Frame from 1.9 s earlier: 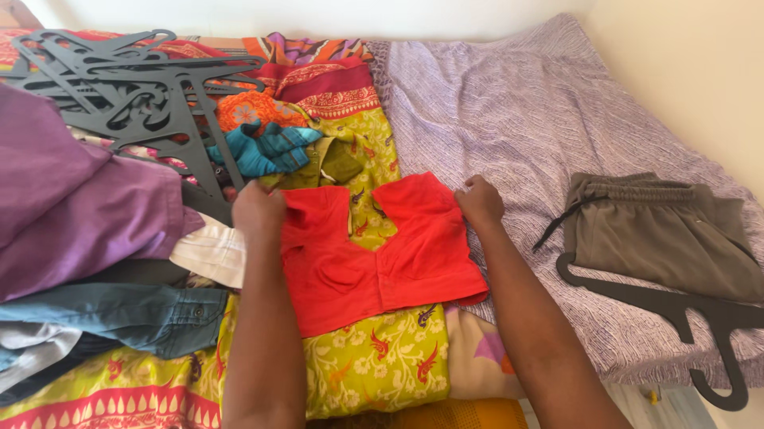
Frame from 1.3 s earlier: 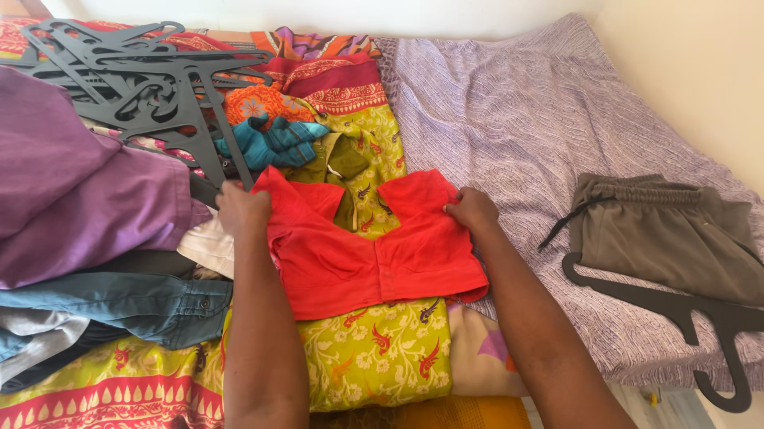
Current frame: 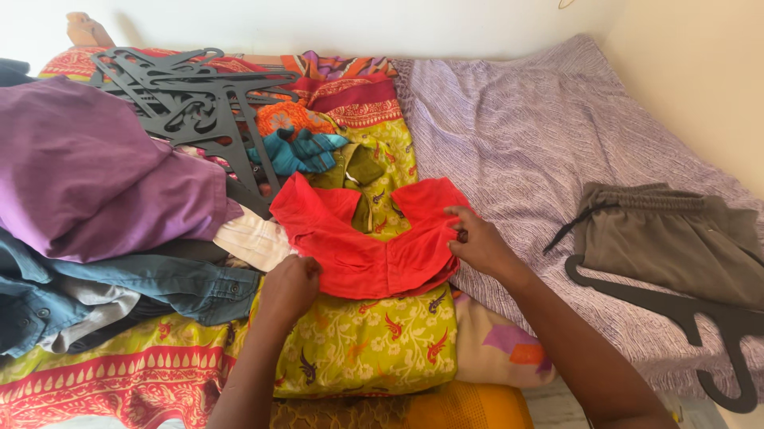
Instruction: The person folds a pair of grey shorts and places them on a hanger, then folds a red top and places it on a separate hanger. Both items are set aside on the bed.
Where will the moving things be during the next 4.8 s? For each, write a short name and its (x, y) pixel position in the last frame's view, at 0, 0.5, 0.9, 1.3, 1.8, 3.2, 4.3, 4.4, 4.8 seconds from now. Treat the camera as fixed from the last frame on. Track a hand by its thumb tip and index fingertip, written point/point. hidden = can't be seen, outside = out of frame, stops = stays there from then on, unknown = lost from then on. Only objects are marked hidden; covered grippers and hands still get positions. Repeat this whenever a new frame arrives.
red top: (376, 250) (385, 228) (384, 219) (386, 200) (372, 127) (406, 221) (418, 234) (418, 234) (418, 223)
black plastic hanger: (229, 129) (229, 129) (229, 129) (229, 129) (229, 129) (246, 144) (461, 150) (456, 156) (366, 153)
left hand: (313, 268)/(314, 265) (407, 204)/(411, 181) (394, 197)/(388, 182) (355, 179)/(341, 172) (336, 162)/(327, 150) (276, 169)/(266, 170) (423, 227)/(431, 218) (418, 224)/(424, 219) (370, 204)/(372, 203)
right hand: (447, 243)/(446, 207) (413, 199)/(415, 189) (401, 211)/(409, 188) (438, 197)/(436, 176) (430, 121)/(432, 110) (397, 288)/(393, 253) (458, 194)/(444, 196) (442, 203)/(435, 209) (424, 283)/(415, 268)

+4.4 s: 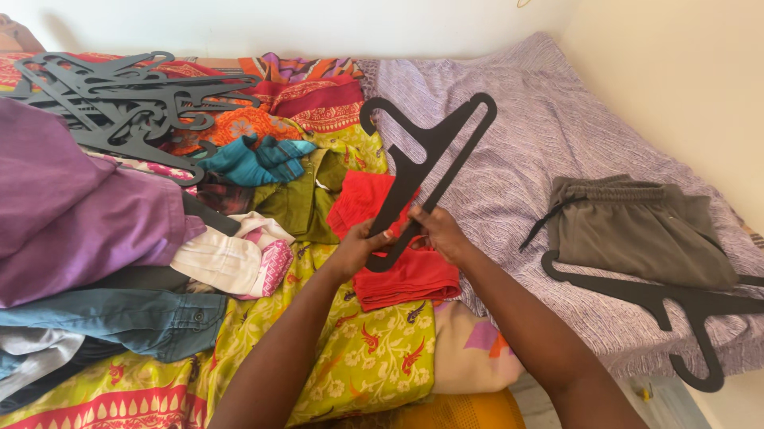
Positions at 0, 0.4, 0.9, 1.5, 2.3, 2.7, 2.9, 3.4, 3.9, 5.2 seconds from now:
red top: (394, 244) (390, 231) (372, 223) (369, 218) (399, 199) (369, 171) (372, 181) (389, 204) (374, 185) (376, 221)
black plastic hanger: (426, 161) (333, 158) (317, 166) (315, 132) (368, 135) (358, 138) (361, 143) (372, 161) (356, 141) (365, 164)
left hand: (391, 233)/(397, 227) (340, 212)/(342, 211) (315, 222)/(315, 224) (317, 201)/(318, 200) (347, 216)/(354, 209) (335, 208)/(344, 198) (333, 213)/(342, 204) (344, 225)/(351, 212) (322, 212)/(331, 204) (330, 224)/(339, 212)
right hand: (414, 210)/(408, 216) (400, 292)/(390, 277) (366, 267)/(366, 257) (379, 256)/(383, 247) (412, 142)/(411, 138) (360, 216)/(363, 178) (350, 233)/(360, 186) (345, 241)/(361, 210) (341, 233)/(347, 190) (344, 224)/(363, 188)

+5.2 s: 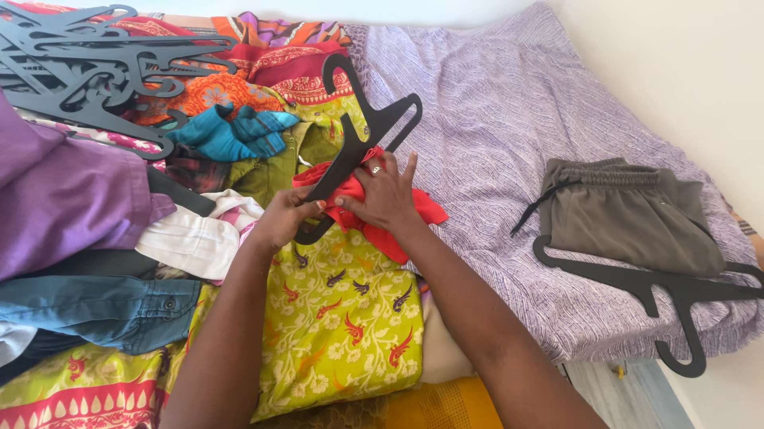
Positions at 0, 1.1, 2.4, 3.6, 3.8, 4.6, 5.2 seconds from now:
red top: (370, 203) (371, 204) (364, 173) (284, 225) (286, 212) (272, 157) (272, 162)
black plastic hanger: (358, 143) (351, 130) (381, 110) (298, 165) (305, 148) (312, 132) (303, 132)
left hand: (322, 206)/(331, 192) (300, 195)/(310, 188) (279, 171)/(278, 185) (243, 168)/(243, 162) (239, 161)/(200, 163) (304, 185)/(297, 175) (312, 193)/(309, 188)
right hand: (336, 206)/(356, 168) (386, 172)/(389, 163) (432, 135)/(423, 135) (380, 208)/(376, 208) (371, 193)/(373, 197) (355, 181)/(347, 185) (347, 187)/(343, 190)

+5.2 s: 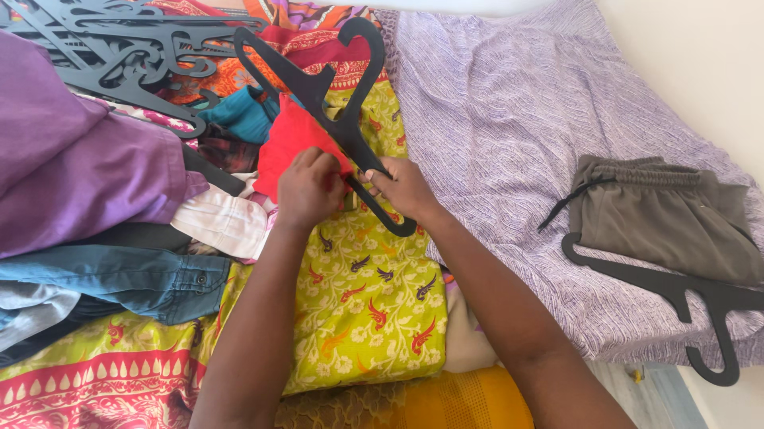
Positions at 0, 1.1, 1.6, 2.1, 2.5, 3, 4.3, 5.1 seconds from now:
red top: (296, 143) (312, 182) (307, 190) (299, 183) (323, 175) (300, 177) (376, 147) (383, 204)
black plastic hanger: (328, 113) (317, 124) (312, 135) (311, 130) (361, 106) (344, 129) (357, 118) (356, 134)
left hand: (335, 176)/(333, 171) (285, 143)/(272, 147) (255, 137)/(247, 153) (264, 134)/(219, 128) (291, 175)/(290, 159) (245, 157)/(211, 133) (346, 161)/(348, 139) (345, 191)/(348, 185)
right hand: (369, 172)/(365, 175) (381, 178)/(372, 178) (379, 187)/(370, 189) (382, 184)/(372, 184) (424, 162)/(411, 164) (409, 177)/(401, 178) (421, 128)/(421, 112) (409, 158)/(430, 150)

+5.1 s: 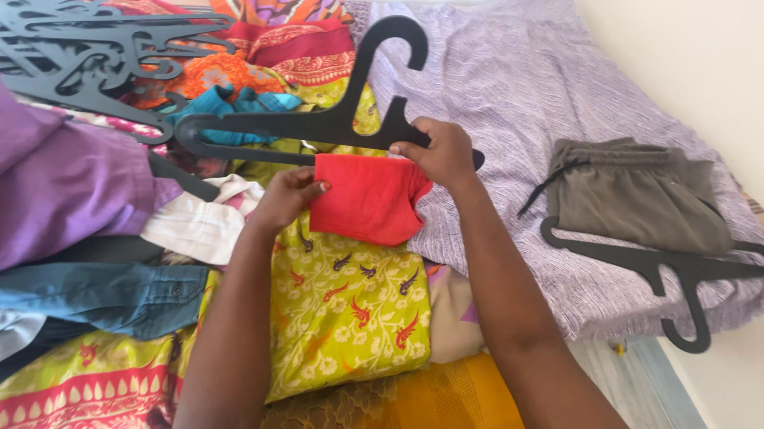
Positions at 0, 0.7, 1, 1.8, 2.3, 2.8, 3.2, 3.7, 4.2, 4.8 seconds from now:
red top: (368, 198) (617, 109) (641, 176) (719, 102) (634, 192) stops
black plastic hanger: (334, 129) (648, 62) (654, 209) outside (665, 261) (661, 254) stops
teal blouse: (236, 113) (236, 113) (236, 113) (236, 113) (236, 113) (236, 113) (236, 113) (236, 113) (284, 112) (266, 156)
left hand: (329, 187)/(333, 180) (316, 200)/(304, 185) (478, 213)/(479, 173) (600, 131)/(622, 108) (553, 254)/(567, 234) (443, 219)/(444, 186) (291, 174)/(281, 146) (258, 159)/(259, 154) (260, 85)/(254, 76) (316, 129)/(310, 111)
right hand: (392, 151)/(413, 142) (684, 89)/(677, 83) (696, 223)/(684, 212) outside (714, 277)/(698, 247) (718, 248)/(704, 232) (447, 182)/(441, 172) (363, 220)/(358, 207) (344, 212)/(346, 175) (352, 224)/(370, 158)

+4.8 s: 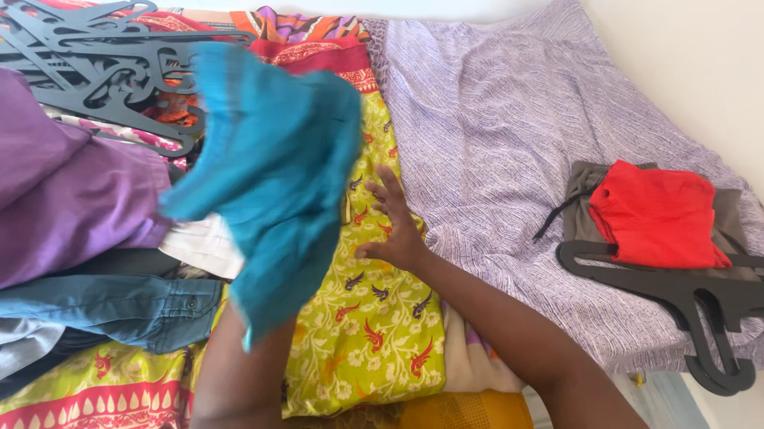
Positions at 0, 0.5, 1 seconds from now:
teal blouse: (275, 173) (351, 198) (329, 182)
left hand: (326, 148)/(320, 130) (282, 186)/(252, 162) (195, 100)/(200, 83)
right hand: (361, 248)/(381, 179) (404, 188)/(414, 180) (452, 177)/(438, 154)

